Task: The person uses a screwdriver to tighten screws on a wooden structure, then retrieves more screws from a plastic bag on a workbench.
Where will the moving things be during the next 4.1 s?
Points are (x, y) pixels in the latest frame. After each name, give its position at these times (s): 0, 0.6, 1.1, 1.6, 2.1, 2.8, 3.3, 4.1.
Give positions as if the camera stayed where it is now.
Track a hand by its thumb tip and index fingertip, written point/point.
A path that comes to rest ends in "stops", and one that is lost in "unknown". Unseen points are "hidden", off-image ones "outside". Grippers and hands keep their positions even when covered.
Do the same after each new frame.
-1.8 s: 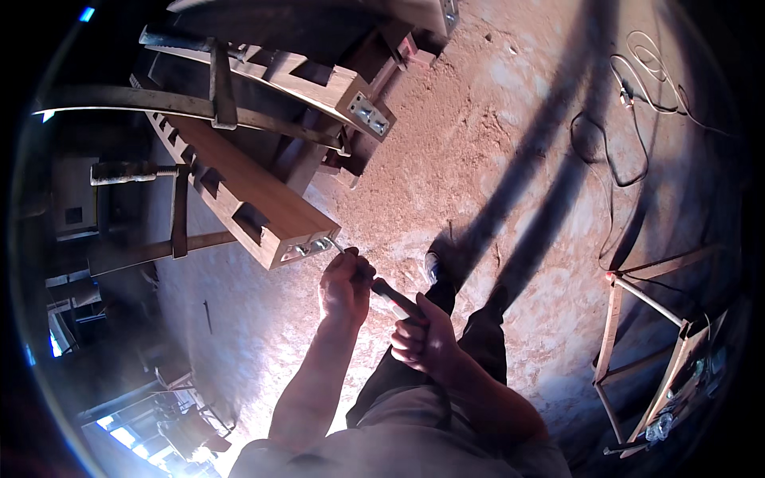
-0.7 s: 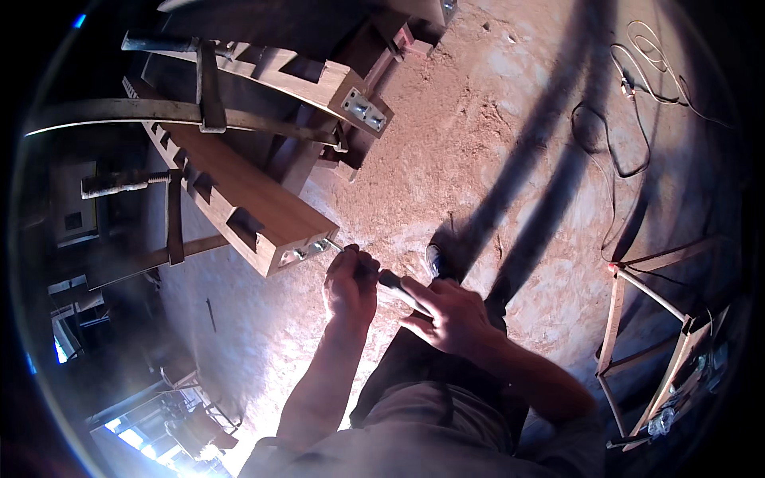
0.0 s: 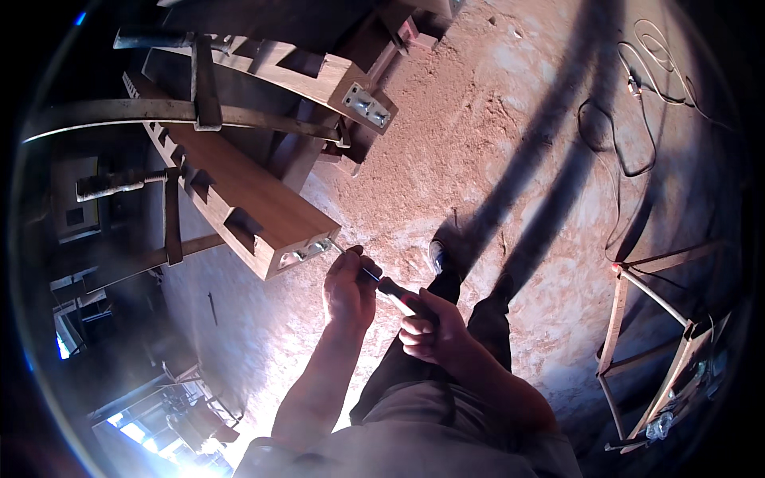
screwdriver with black and red handle: (386, 284) (389, 294) (378, 286) (381, 282) (575, 363) (504, 438) (515, 459) (528, 463)
left hand: (349, 253)/(360, 250) (354, 260)/(365, 258) (345, 252)/(355, 251) (346, 248)/(358, 250) (461, 298)/(456, 292) (660, 410)/(660, 407) (662, 397)/(661, 392) (663, 406)/(663, 403)
right hand: (425, 290)/(400, 293) (394, 321)/(392, 285) (388, 316)/(379, 286) (393, 301)/(387, 277) (570, 372)/(569, 374) (507, 438)/(494, 436) (511, 461)/(507, 461) (524, 464)/(520, 465)

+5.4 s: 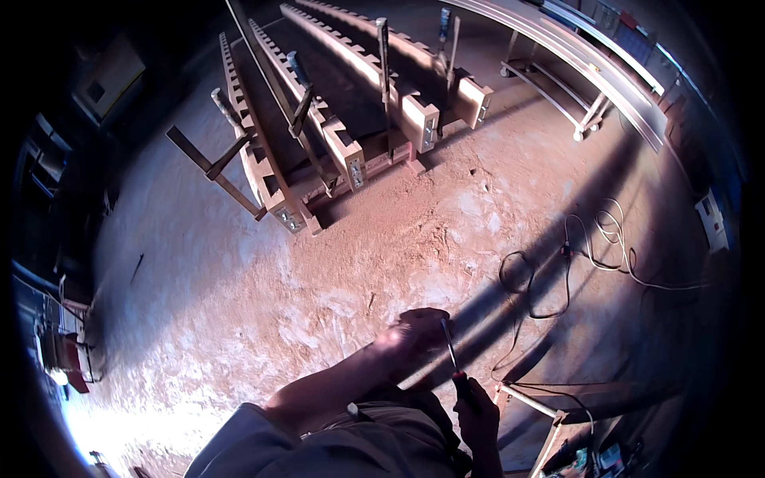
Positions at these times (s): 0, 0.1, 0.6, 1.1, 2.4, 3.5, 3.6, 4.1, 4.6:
screwdriver with black and red handle: (458, 374) (453, 360) (437, 313) (417, 284) (378, 217) (374, 216) stops
silver screw: (443, 320) (432, 309) (396, 265) (383, 236) (354, 179) (354, 180) (352, 180) (352, 177) (351, 171)
left hand: (439, 318)/(446, 317) (424, 303)/(431, 306) (384, 257)/(393, 259) (375, 227)/(383, 230) (349, 176)/(357, 178) stops
right hand: (459, 399)/(464, 375) (457, 387)/(458, 362) (453, 337)/(450, 316) (430, 307)/(424, 287) (382, 236)/(385, 226) (379, 234)/(376, 221) (380, 231)/(374, 222) (395, 222)/(378, 227) (392, 221)/(375, 225)

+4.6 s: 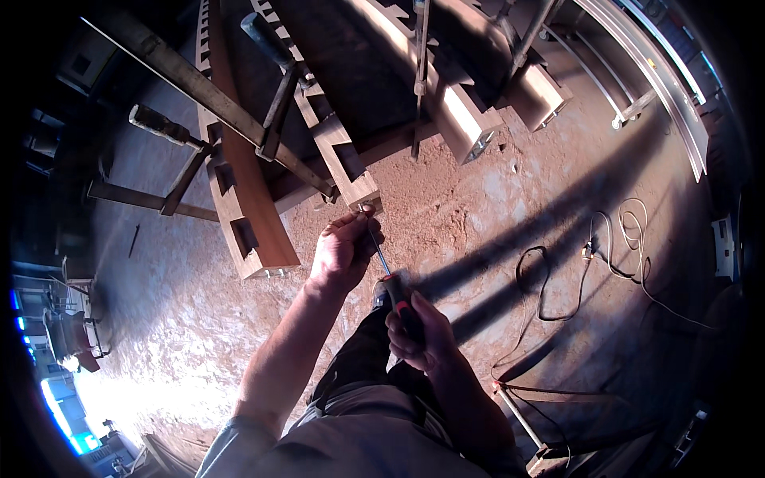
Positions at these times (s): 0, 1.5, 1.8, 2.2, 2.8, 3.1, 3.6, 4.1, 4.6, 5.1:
left hand: (362, 215)/(371, 211) (372, 224)/(381, 221) (376, 228)/(383, 227) (375, 234)/(385, 232) (381, 235)/(393, 237) (375, 235)/(386, 236) stops
right hand: (418, 295)/(394, 304) (399, 314)/(403, 293) (411, 304)/(406, 291) (398, 318)/(406, 293) (401, 319)/(413, 297) (397, 320)/(406, 299) (422, 303)/(402, 296) (423, 301)/(400, 302) (394, 316)/(407, 296) (414, 308)/(395, 304)

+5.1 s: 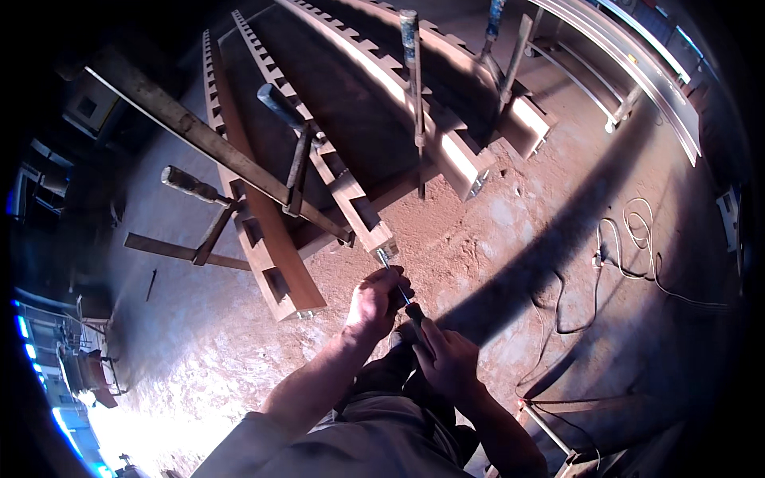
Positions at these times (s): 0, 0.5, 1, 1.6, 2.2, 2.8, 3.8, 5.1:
screwdriver with black and red handle: (411, 307) (409, 310) (409, 306) (406, 308) (408, 307) (408, 310) (405, 314) (481, 352)
left hand: (392, 271)/(401, 271) (393, 271)/(403, 271) (391, 271)/(401, 272) (390, 272)/(398, 272) (389, 271)/(398, 271) (389, 268)/(400, 272) (388, 272)/(398, 277) (347, 242)/(337, 220)
right hand: (433, 334)/(416, 332) (432, 331)/(412, 327) (428, 335)/(416, 322) (440, 331)/(417, 335) (429, 336)/(412, 329) (422, 340)/(418, 324) (406, 346)/(412, 313) (477, 374)/(483, 353)

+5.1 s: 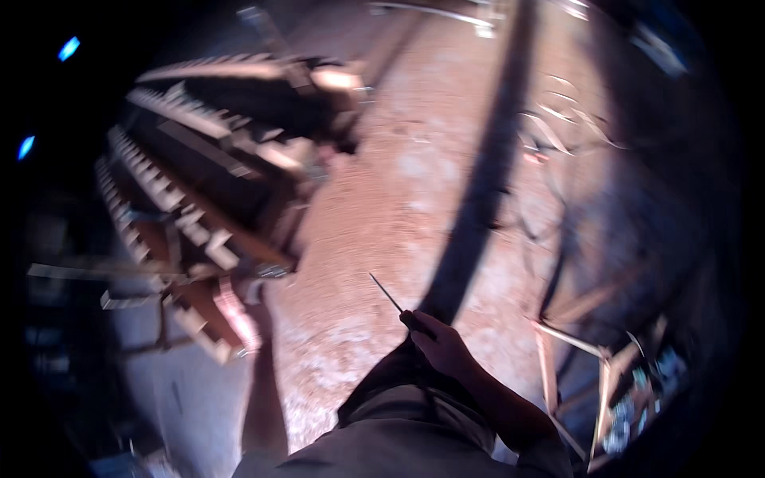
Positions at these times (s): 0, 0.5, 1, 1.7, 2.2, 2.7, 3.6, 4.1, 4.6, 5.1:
screwdriver with black and red handle: (405, 315) (506, 396) (555, 434) outside outside (580, 472) (517, 390) (399, 344) (327, 307) (322, 304)
silver screw: hidden hidden hidden hidden hidden (632, 411) (489, 348) (342, 312) (281, 278) (274, 276)
left hand: (249, 286)/(229, 275) (274, 242)/(265, 231) (568, 385)/(569, 379) (615, 414)/(614, 409) (617, 415)/(615, 411) (632, 408)/(631, 409) (481, 342)/(491, 338) (334, 313)/(340, 307) (276, 280)/(281, 273) (270, 278)/(277, 274)
right hand: (412, 338)/(409, 316) (501, 407)/(507, 396) (550, 447)/(550, 435) outside outside outside/(576, 475) (521, 416)/(520, 393) (421, 366)/(413, 343) (342, 328)/(338, 306) (338, 321)/(332, 302)

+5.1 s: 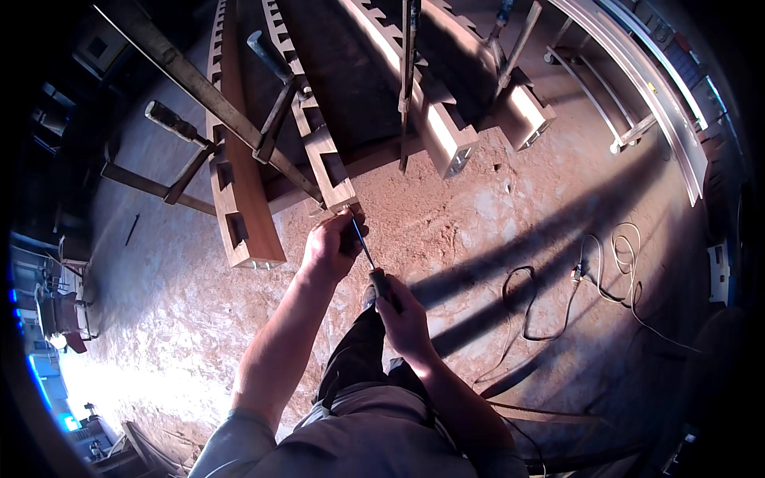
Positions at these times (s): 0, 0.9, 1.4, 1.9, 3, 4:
screwdriver with black and red handle: (375, 272) (380, 275) (379, 273) (372, 274) (370, 272) (359, 273)
left hand: (344, 210)/(354, 212) (358, 219)/(364, 214) (362, 221)/(362, 215) (355, 218)/(359, 212) (358, 231)/(365, 227) (355, 231)/(362, 231)
right hand: (379, 300)/(385, 278) (413, 290)/(384, 300) (397, 297)/(386, 305) (370, 318)/(376, 291) (398, 296)/(377, 306) (379, 310)/(363, 299)

